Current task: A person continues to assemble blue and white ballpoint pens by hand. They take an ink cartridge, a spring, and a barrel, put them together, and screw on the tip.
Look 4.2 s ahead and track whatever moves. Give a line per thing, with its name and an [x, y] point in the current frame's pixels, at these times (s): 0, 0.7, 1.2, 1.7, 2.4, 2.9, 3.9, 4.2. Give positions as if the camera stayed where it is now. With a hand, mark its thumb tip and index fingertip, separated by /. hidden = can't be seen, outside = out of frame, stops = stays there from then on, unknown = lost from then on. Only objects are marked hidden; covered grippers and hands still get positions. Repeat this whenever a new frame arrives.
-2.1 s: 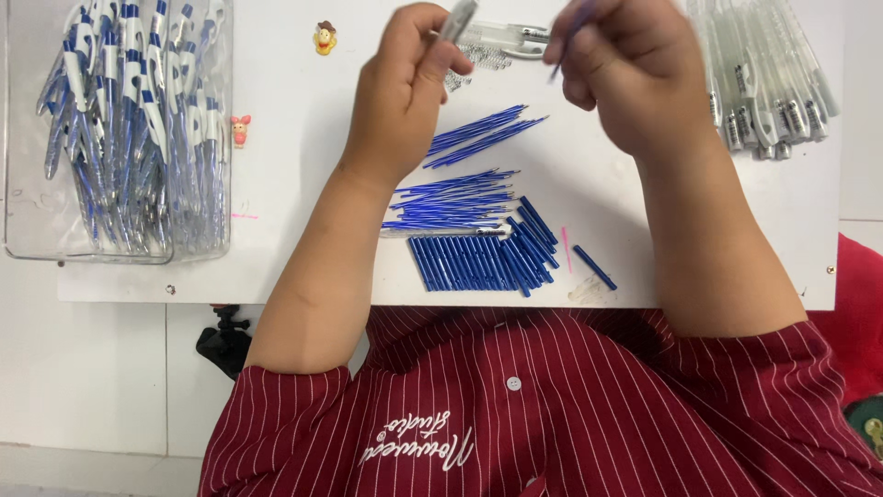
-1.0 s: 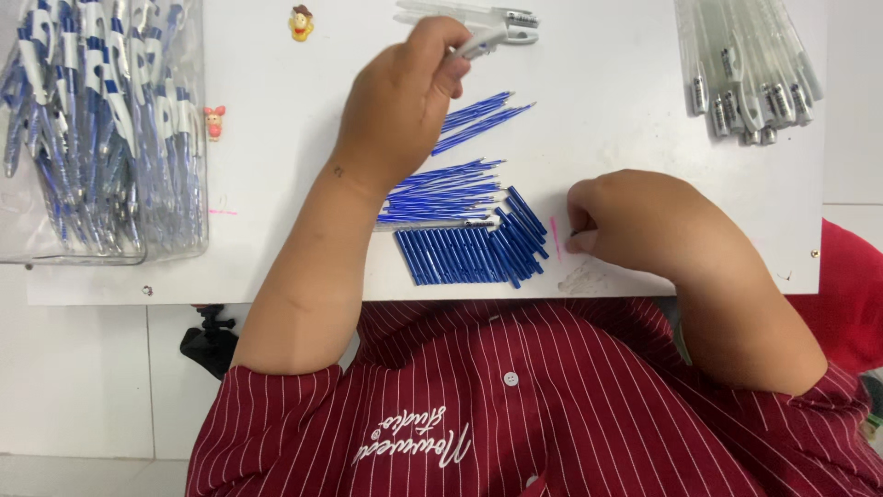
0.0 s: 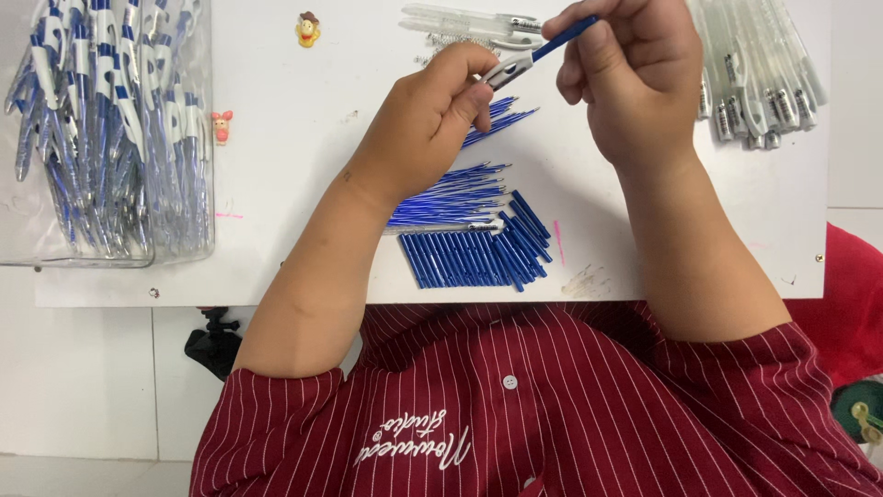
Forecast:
dark blue pen plunger: [563, 39] [540, 50] hidden hidden hidden hidden hidden hidden
clear pen barrel with white clip: hidden hidden hidden hidden hidden hidden [676, 7] [515, 44]
bunch of clear pen barrels: [756, 72] [756, 72] [756, 72] [756, 72] [756, 72] [726, 55] [654, 76] [654, 76]
left hand: [484, 89]/[498, 81] [488, 108]/[497, 89] [487, 111]/[496, 95] [483, 110]/[491, 96] [77, 110]/[40, 75] [73, 84]/[25, 57] [452, 70]/[451, 44] [504, 103]/[518, 58]
right hand: [589, 19]/[583, 19] [559, 39]/[557, 44] [549, 51]/[550, 58] [549, 46]/[553, 65] outside [661, 45]/outside [681, 10]/[688, 31] [513, 46]/[512, 67]

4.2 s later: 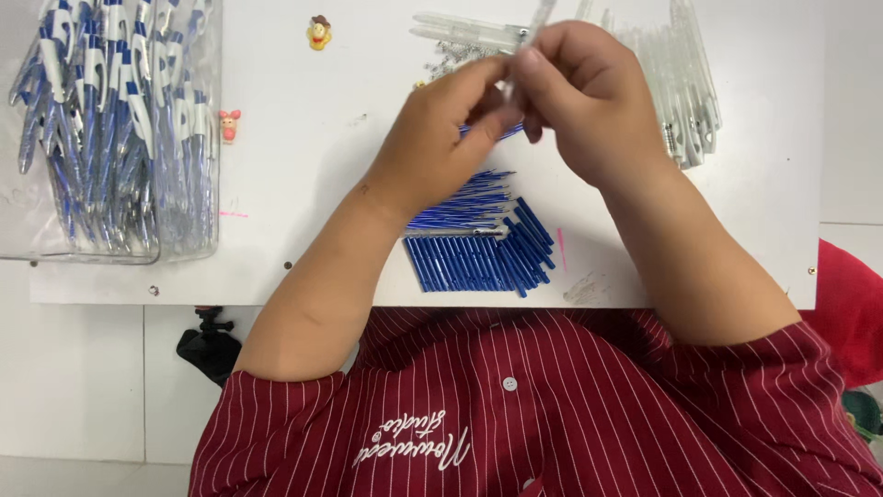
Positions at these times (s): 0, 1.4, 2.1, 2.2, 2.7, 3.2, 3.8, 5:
clear pen barrel with white clip: [526, 52] [438, 52] [476, 67] [474, 66] [473, 92] [426, 29] [443, 70] [382, 72]
thin blue ink cartridge: hidden [571, 59] [569, 43] [567, 45] [542, 71] hidden hidden [445, 104]
left hand: [514, 110]/[529, 67] [417, 71]/outside [470, 89]/[453, 111] [465, 87]/[450, 102] [473, 103]/[453, 112] [432, 40]/[437, 39] [416, 78]/[428, 55] [333, 52]/[380, 58]
right hand: [524, 55]/[521, 75] [579, 47]/[551, 17] [593, 39]/[578, 49] [599, 26]/[582, 43] [583, 36]/[560, 72] [524, 60]/[528, 14] [539, 55]/[527, 34] [483, 66]/[484, 80]

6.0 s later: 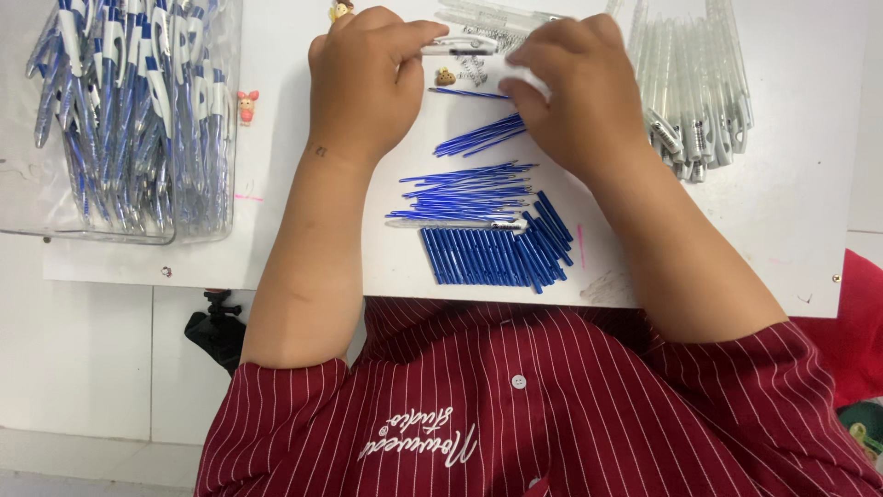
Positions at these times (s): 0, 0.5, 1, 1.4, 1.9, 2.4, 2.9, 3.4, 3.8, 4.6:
clear pen barrel with white clip: [439, 47] [423, 29] [427, 36] [428, 35] [441, 52] [410, 17] [456, 37] [468, 41] [516, 59] [523, 98]
thin blue ink cartridge: [468, 92] [550, 40] [528, 33] [530, 33] [518, 52] hidden hidden hidden hidden hidden
dark blue pen plunger: hidden hidden hidden hidden hidden [556, 216] [555, 215] [545, 159] [618, 60] [600, 38]
left hand: [402, 55]/[445, 28] [390, 46]/[424, 21] [393, 49]/[426, 28] [390, 52]/[424, 29] [404, 63]/[447, 45] [425, 18]/[438, 17] [450, 54]/[447, 60] [467, 62]/[462, 57] [500, 86]/[531, 61] [507, 107]/[539, 116]
right hand: [505, 78]/[508, 58] [585, 36]/[578, 46] [608, 24]/[588, 41] [613, 31]/[589, 37] [572, 34]/[556, 52] [573, 38]/[578, 12] [554, 215]/[571, 212] [560, 172]/[573, 185] [606, 59]/[607, 66] [621, 18]/[611, 23]

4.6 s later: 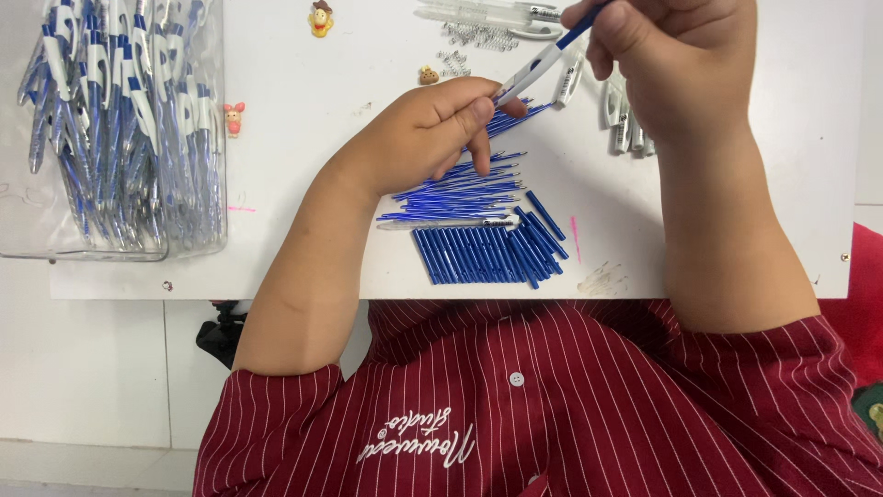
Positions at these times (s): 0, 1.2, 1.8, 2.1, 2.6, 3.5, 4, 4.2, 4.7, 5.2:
clear pen barrel with white clip: [505, 94] [502, 109] [502, 107] [504, 111] [499, 107] [499, 110] [501, 115] stops
dark blue pen plunger: [579, 28] [565, 56] [573, 55] [567, 60] [564, 60] [561, 66] [559, 72] [557, 74] [566, 63] [575, 52]
left hand: [489, 104]/[524, 110] [495, 118]/[517, 132] [489, 121]/[499, 131] [494, 126]/[509, 142] [488, 119]/[499, 141] [490, 124]/[499, 143] [495, 125]/[501, 149] [495, 126]/[504, 152] [495, 131]/[498, 156] [492, 128]/[494, 160]
right hand: [600, 5]/[592, 11] [570, 21]/[572, 78] [590, 11]/[608, 77] [582, 30]/[580, 67] [570, 11]/[595, 86] [566, 41]/[565, 86] [558, 41]/[587, 99] [556, 51]/[577, 94] [566, 72]/[561, 99] [613, 45]/[619, 38]

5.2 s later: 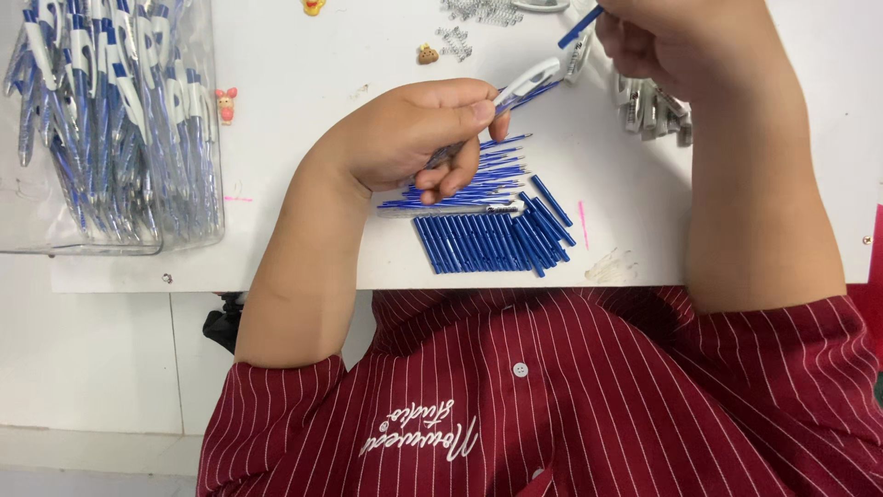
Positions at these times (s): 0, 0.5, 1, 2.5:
dark blue pen plunger: [581, 26] [574, 39] [566, 54] [570, 44]
left hand: [493, 110]/[495, 144] [493, 105]/[499, 138] [496, 113]/[502, 141] [495, 110]/[510, 130]
right hand: [623, 18]/[629, 10] [585, 12]/[616, 37] [565, 25]/[619, 61] [576, 22]/[591, 43]

